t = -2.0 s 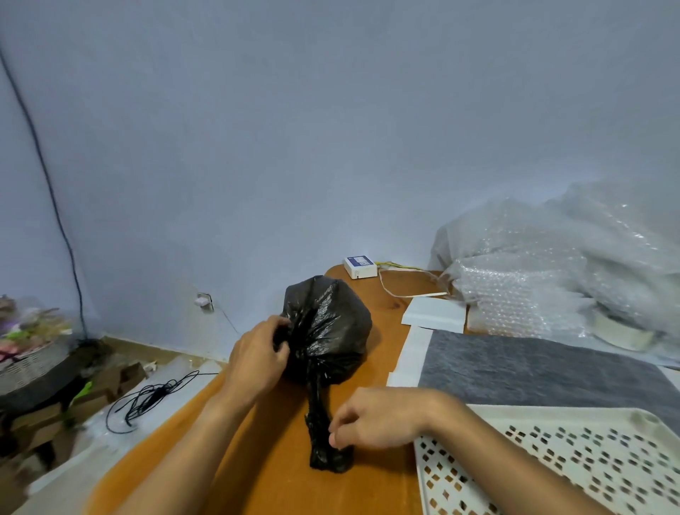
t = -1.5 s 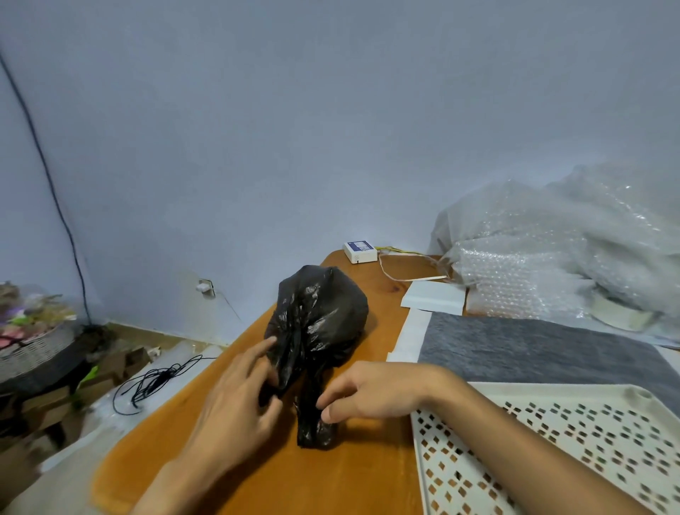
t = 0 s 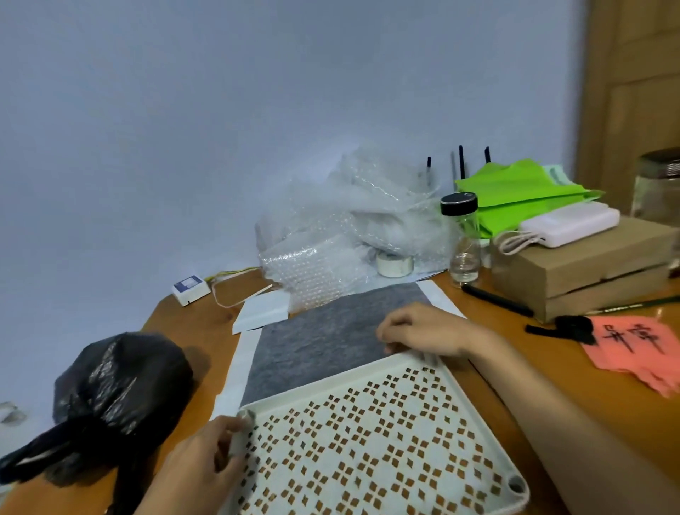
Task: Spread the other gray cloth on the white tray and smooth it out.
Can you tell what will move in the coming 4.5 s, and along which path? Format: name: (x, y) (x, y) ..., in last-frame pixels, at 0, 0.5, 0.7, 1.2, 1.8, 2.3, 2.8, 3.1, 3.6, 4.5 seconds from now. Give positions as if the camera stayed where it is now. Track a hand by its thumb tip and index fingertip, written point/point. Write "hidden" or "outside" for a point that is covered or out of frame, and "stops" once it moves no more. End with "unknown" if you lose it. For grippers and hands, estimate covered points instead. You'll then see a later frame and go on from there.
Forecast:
white perforated tray: (372, 451) (389, 463) stops
gray cloth with white edges: (331, 342) (340, 339) (352, 337) (350, 342) (356, 336) (358, 335) (348, 332) (346, 334) (336, 341) (343, 347)
left hand: (260, 435)/(257, 416) (289, 437)/(281, 436) (350, 344)/(346, 353) (393, 287)/(388, 290) (394, 274)/(389, 285) (377, 262)/(375, 265) (361, 256)/(367, 253) (346, 253)/(359, 251) (342, 259)/(351, 264) (266, 363)/(240, 356)
right hand: (376, 331)/(373, 340) (389, 334)/(405, 359) (415, 330)/(430, 358) (415, 342)/(430, 355) (407, 345)/(423, 345) (385, 376)/(399, 330) (399, 306)/(412, 295) (418, 315)/(411, 291) (397, 315)/(397, 319) (390, 310)/(402, 321)

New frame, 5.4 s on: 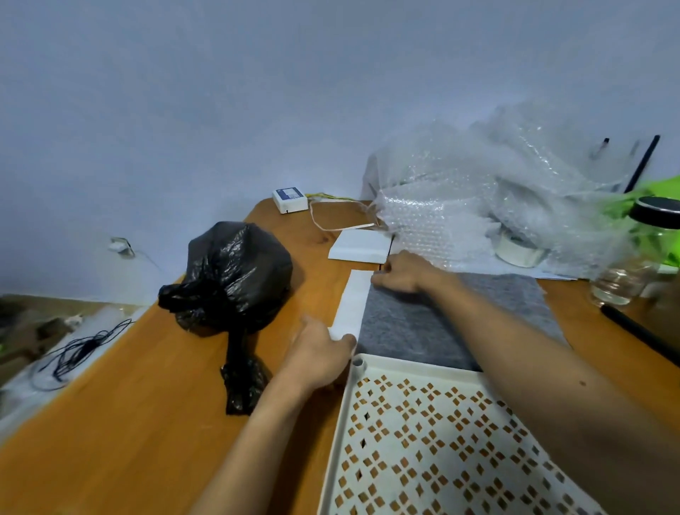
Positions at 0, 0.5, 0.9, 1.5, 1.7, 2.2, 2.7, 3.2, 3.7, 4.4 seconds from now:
gray cloth with white edges: (441, 321) (435, 318) (433, 310) (439, 309) (448, 308) (470, 309) (463, 321) (462, 318) (463, 320) (501, 281)
left hand: (355, 335)/(317, 316) (342, 339)/(317, 315) (357, 321)/(341, 335) (367, 313)/(355, 304) (374, 317)/(378, 306) (397, 287)/(411, 292) (388, 312)/(387, 311) (395, 302)/(395, 300) (395, 298)/(401, 299) (399, 252)/(408, 247)
right hand: (368, 279)/(379, 278) (387, 271)/(390, 269) (403, 251)/(405, 248) (410, 246)/(417, 247) (410, 230)/(408, 231) (422, 223)/(415, 218) (470, 256)/(474, 245) (538, 311)/(544, 325) (536, 321)/(525, 317) (623, 284)/(612, 275)

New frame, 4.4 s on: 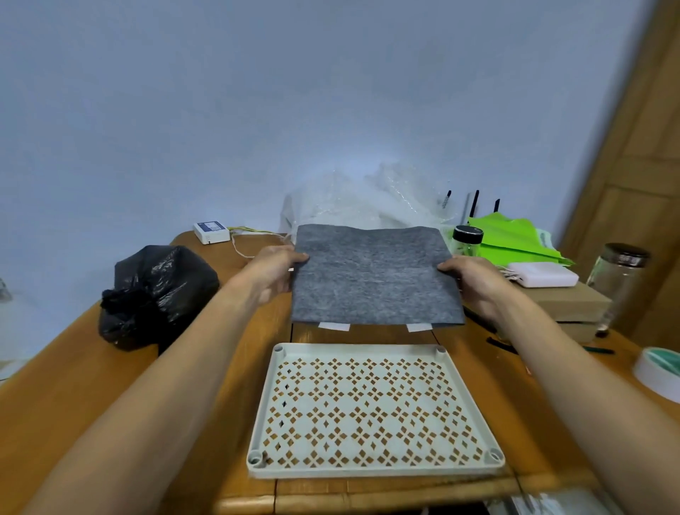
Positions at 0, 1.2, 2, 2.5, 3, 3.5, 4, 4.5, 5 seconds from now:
gray cloth with white edges: (374, 275) (343, 371) (328, 351) (327, 352) (328, 356) (328, 351) stops
left hand: (306, 258)/(313, 256) (272, 341)/(270, 326) (268, 326)/(257, 316) (269, 317)/(278, 301) (271, 312)/(276, 310) (272, 319)/(277, 297) (293, 335)/(282, 329) (310, 361)/(296, 328) (298, 389)/(285, 328)
right hand: (439, 271)/(434, 267) (414, 346)/(411, 329) (394, 335)/(392, 340) (383, 321)/(380, 309) (382, 319)/(380, 318) (383, 314)/(383, 308) (330, 347)/(341, 321) (335, 343)/(343, 318) (361, 388)/(354, 337)

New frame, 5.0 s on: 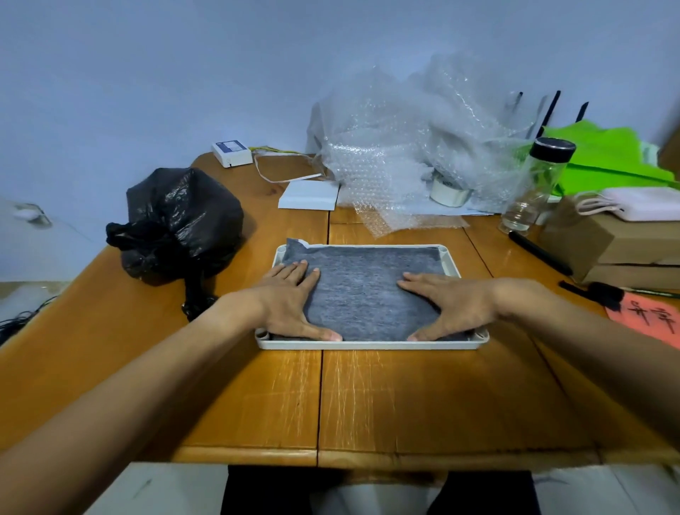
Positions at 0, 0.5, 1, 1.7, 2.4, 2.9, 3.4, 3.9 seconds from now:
left hand: (337, 336)/(319, 265) (309, 336)/(297, 266) (347, 279)/(344, 258) (339, 274)/(307, 253) (348, 275)/(348, 259) (339, 280)/(314, 253) (288, 286)/(288, 265) (288, 290)/(277, 260)
right hand: (409, 338)/(398, 277) (449, 336)/(427, 282) (346, 292)/(340, 261) (377, 284)/(394, 257) (347, 286)/(347, 255) (382, 278)/(400, 253) (349, 276)/(354, 242) (293, 279)/(291, 257)

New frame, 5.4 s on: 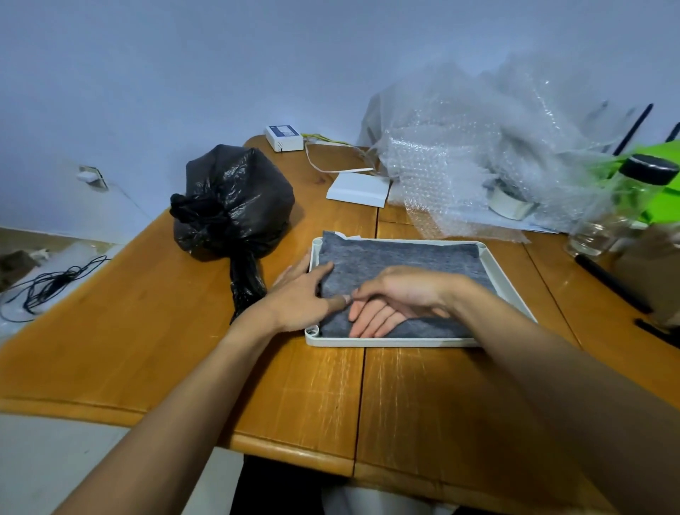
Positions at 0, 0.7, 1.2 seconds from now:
left hand: (349, 295)/(332, 259) (358, 329)/(333, 259) (362, 331)/(333, 260)
right hand: (352, 294)/(349, 320) (455, 295)/(481, 325) (357, 299)/(357, 269)

